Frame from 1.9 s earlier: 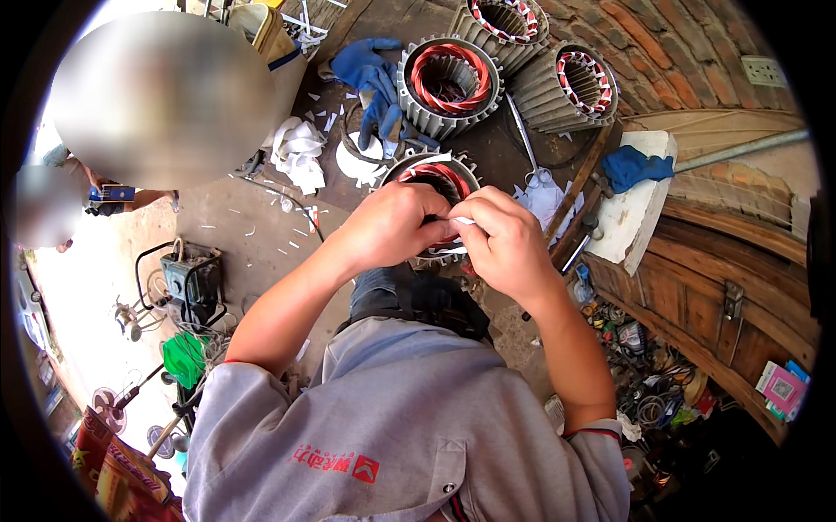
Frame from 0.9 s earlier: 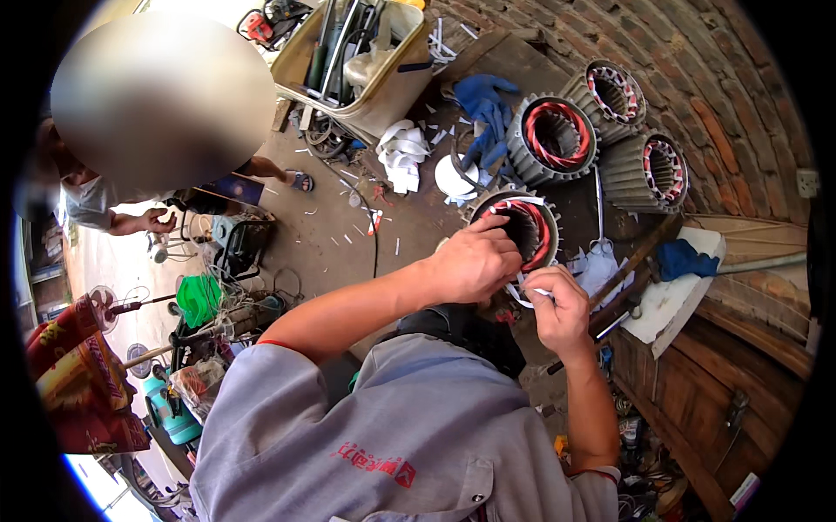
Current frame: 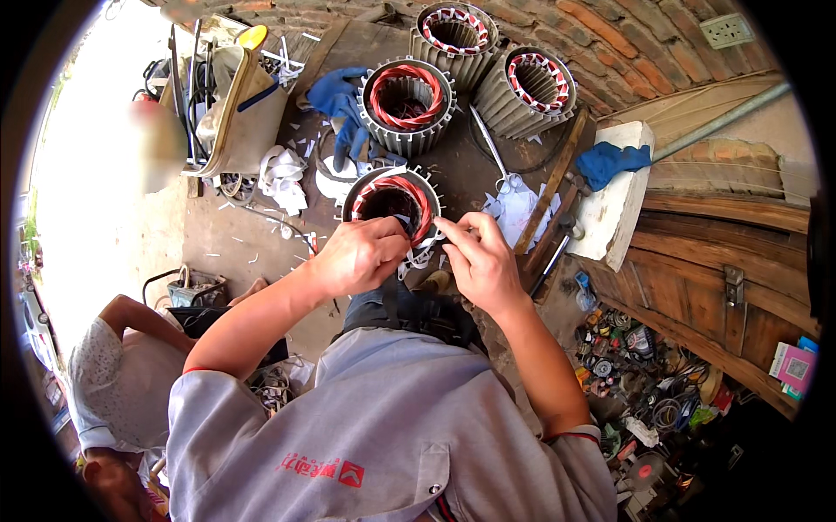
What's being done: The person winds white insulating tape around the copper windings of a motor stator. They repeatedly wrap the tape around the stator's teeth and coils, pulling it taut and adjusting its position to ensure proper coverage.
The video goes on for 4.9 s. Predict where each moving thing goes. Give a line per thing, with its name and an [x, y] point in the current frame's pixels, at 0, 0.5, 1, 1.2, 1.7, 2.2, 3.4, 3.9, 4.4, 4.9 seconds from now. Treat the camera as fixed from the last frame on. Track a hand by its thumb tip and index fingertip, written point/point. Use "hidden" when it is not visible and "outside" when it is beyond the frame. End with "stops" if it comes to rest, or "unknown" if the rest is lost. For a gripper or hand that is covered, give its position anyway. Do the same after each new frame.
strip of white insulating tape: [418, 254] [465, 228] [498, 240] [459, 254] [457, 239] [526, 262] [445, 333] [424, 299] [431, 309] [444, 330]
thin red wire threading needle: hidden hidden hidden [477, 208] [479, 199] [481, 186] hidden hidden hidden hidden
left hand: [399, 256]/[402, 251] [398, 257]/[402, 254] [400, 258]/[402, 255] [399, 259]/[401, 257] [397, 263]/[397, 260] [427, 264]/[426, 235] [452, 405]/[454, 401] [409, 320]/[417, 308] [425, 347]/[440, 362] [370, 353]/[369, 345]
right hand: [452, 248]/[441, 231] [545, 204]/[558, 230] [560, 199]/[549, 205] [488, 253]/[510, 256] [485, 227]/[512, 249] [630, 268]/[608, 270] [433, 261]/[423, 270] [438, 323]/[432, 325] [430, 287]/[415, 296] [452, 352]/[441, 355]

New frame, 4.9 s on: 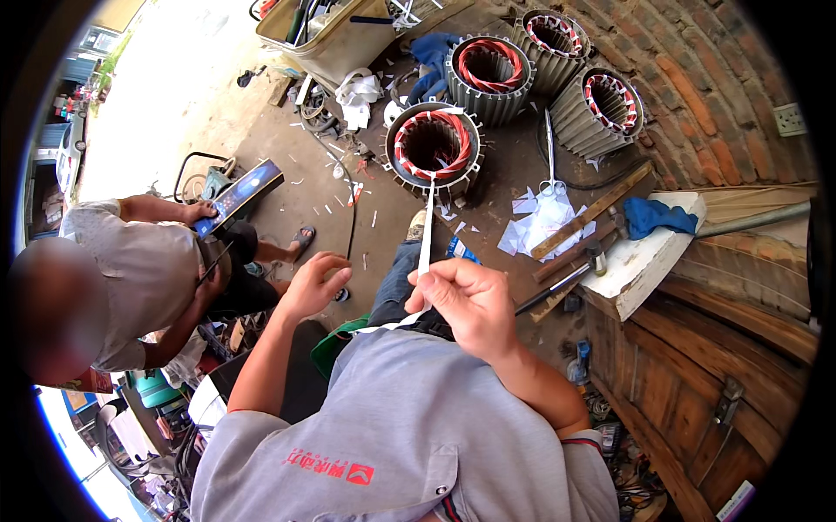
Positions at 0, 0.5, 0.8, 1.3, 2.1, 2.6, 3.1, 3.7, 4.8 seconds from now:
strip of white insulating tape: [426, 254] [402, 284] [391, 281] [427, 257] [489, 171] [447, 241] [445, 222] [447, 145] [441, 196]
thin red wire threading needle: hidden hidden hidden [569, 273] [462, 198] [470, 197] hidden hidden hidden
left hand: [349, 279]/[353, 276] [368, 239]/[390, 260] [340, 225]/[353, 247] [353, 233]/[356, 247] [460, 219]/[457, 157] [417, 268]/[419, 259] [409, 271]/[420, 247] [409, 167]/[414, 151] [430, 171]/[437, 170]
right hand: [423, 278]/[410, 282] [499, 355]/[500, 353] [534, 339]/[535, 337] [588, 282]/[586, 276] [516, 173]/[506, 185] [513, 175]/[506, 184] [488, 170]/[490, 182] [479, 168]/[491, 180] [473, 200]/[468, 188]

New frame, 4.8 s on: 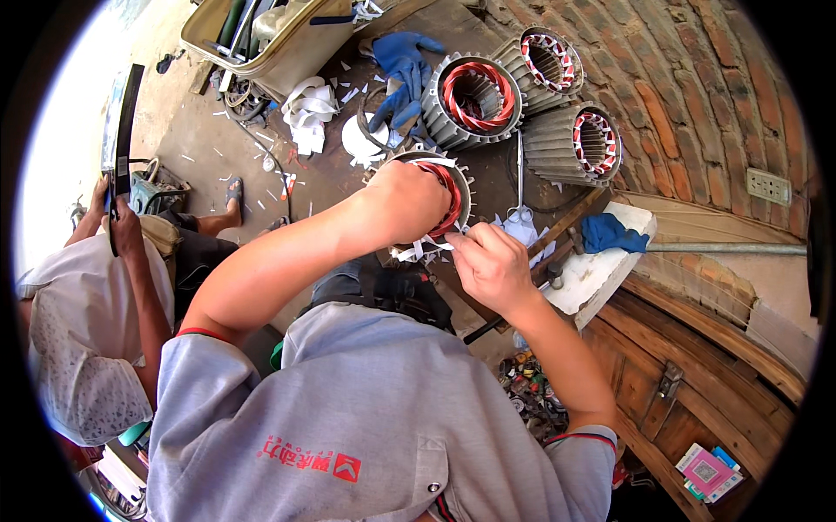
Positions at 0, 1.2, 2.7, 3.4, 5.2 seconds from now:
strip of white insulating tape: [425, 248] [429, 235] [522, 281] [540, 304] [426, 234]
left hand: [409, 217]/[415, 213] [428, 212]/[441, 208] [416, 202]/[414, 197] [417, 215]/[419, 210] [429, 203]/[410, 204]
right hand: [457, 251]/[453, 241] [444, 299]/[456, 286] [646, 336]/[615, 344] [672, 394]/[655, 388] [402, 256]/[425, 254]

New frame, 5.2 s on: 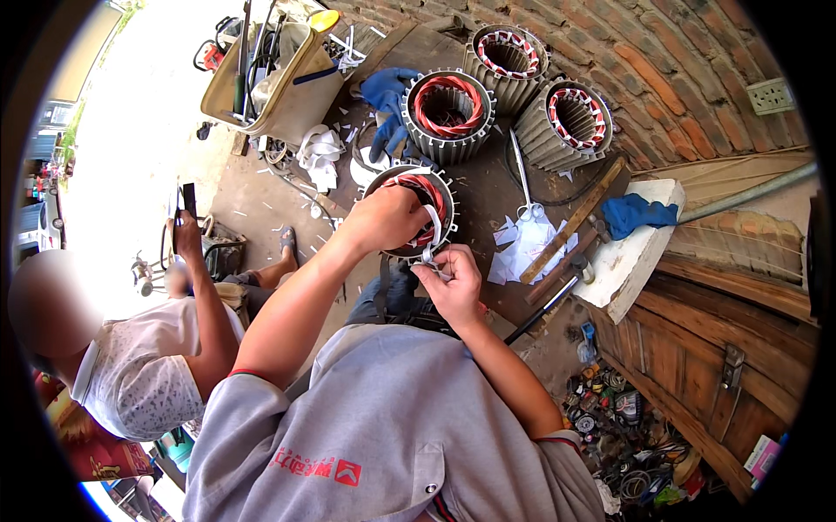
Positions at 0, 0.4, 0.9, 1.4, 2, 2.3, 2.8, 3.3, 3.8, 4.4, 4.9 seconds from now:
strip of white insulating tape: [432, 244] [431, 244] [434, 230] [434, 237] [436, 236] [434, 240] [448, 224] [440, 239] [439, 238] [434, 250] [445, 247]
left hand: [426, 213]/[412, 218] [421, 225]/[413, 216] [426, 222]/[426, 216] [428, 222]/[434, 215] [429, 223]/[428, 216] [428, 224]/[423, 217] [428, 229]/[431, 227] [422, 226]/[421, 222] [429, 227]/[417, 226] [424, 246]/[422, 239] [425, 249]/[425, 242]
right hand: [415, 268]/[437, 264] [430, 265]/[449, 253] [418, 239]/[443, 215] [443, 229]/[436, 236] [444, 212]/[440, 220] [437, 212]/[436, 221] [451, 224]/[458, 214] [447, 218]/[436, 231] [441, 216]/[430, 225] [430, 240]/[435, 255] [451, 248]/[456, 259]

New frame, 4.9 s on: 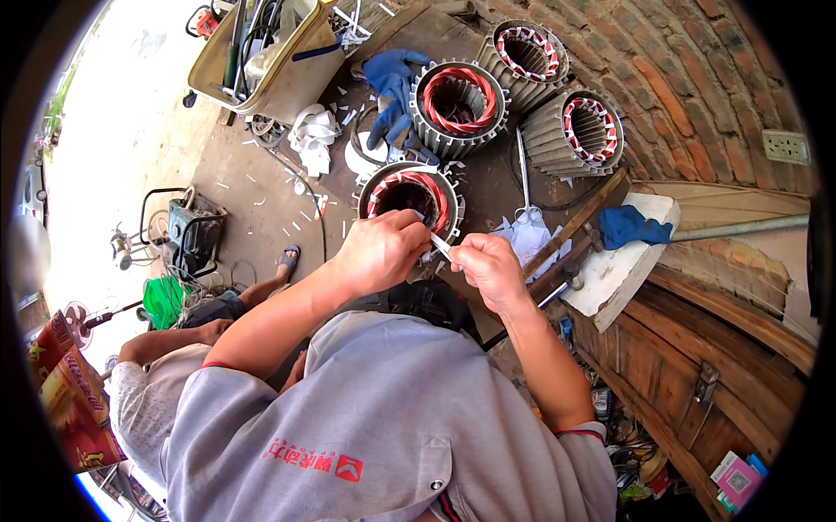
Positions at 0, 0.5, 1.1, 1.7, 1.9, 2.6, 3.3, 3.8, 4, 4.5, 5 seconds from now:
strip of white insulating tape: [441, 247] [440, 251] [441, 245] [514, 198] [519, 190] [483, 196] [468, 173] [471, 246] [468, 305] [325, 409] [355, 376]
left hand: [421, 248]/[422, 240] [419, 245]/[421, 242] [416, 244]/[420, 239] [418, 252]/[418, 250] [421, 251]/[419, 248] [422, 258]/[417, 255] [378, 207]/[371, 176] [380, 166]/[390, 152] [377, 266]/[388, 221] [309, 361]/[306, 348] [334, 363]/[328, 356]
right hand: [448, 248]/[452, 260] [442, 269]/[447, 261] [454, 254]/[457, 259] [588, 158]/[592, 188] [570, 148]/[564, 168] [500, 112]/[505, 140] [471, 200]/[453, 199] [490, 260]/[477, 269] [487, 355]/[493, 357] [422, 434]/[429, 427] [460, 349]/[459, 343]

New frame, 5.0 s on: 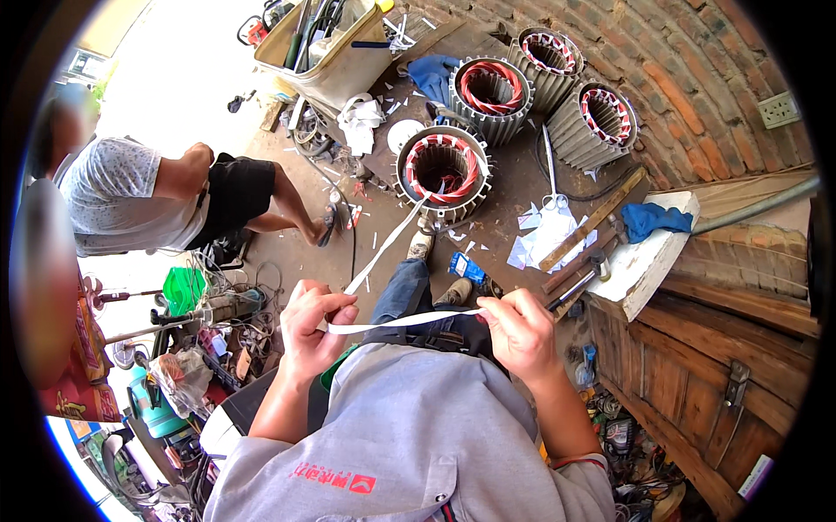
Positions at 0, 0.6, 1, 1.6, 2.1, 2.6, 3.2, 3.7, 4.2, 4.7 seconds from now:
strip of white insulating tape: [372, 325] [387, 188] [393, 177] [402, 186] [437, 227] [418, 223] [433, 207] [455, 208] [486, 210] [525, 241]
thin red wire threading needle: hidden hidden hidden hidden hidden [443, 152] hidden hidden [598, 255] hidden
left hand: [353, 310]/[348, 301] [344, 185]/[356, 186] [354, 173]/[362, 178] [366, 190]/[374, 184] [433, 192]/[437, 183] [421, 133]/[420, 126] [403, 225]/[397, 234] [438, 222]/[430, 228] [420, 205]/[428, 199] [432, 201]/[437, 200]
right hand: [486, 313]/[486, 302] [495, 199]/[483, 212] [475, 207]/[466, 218] [477, 203]/[475, 207] [463, 237]/[452, 226] [445, 257]/[454, 265] [437, 241]/[426, 210] [459, 236]/[455, 215] [596, 273]/[580, 262] [636, 300]/[629, 286]

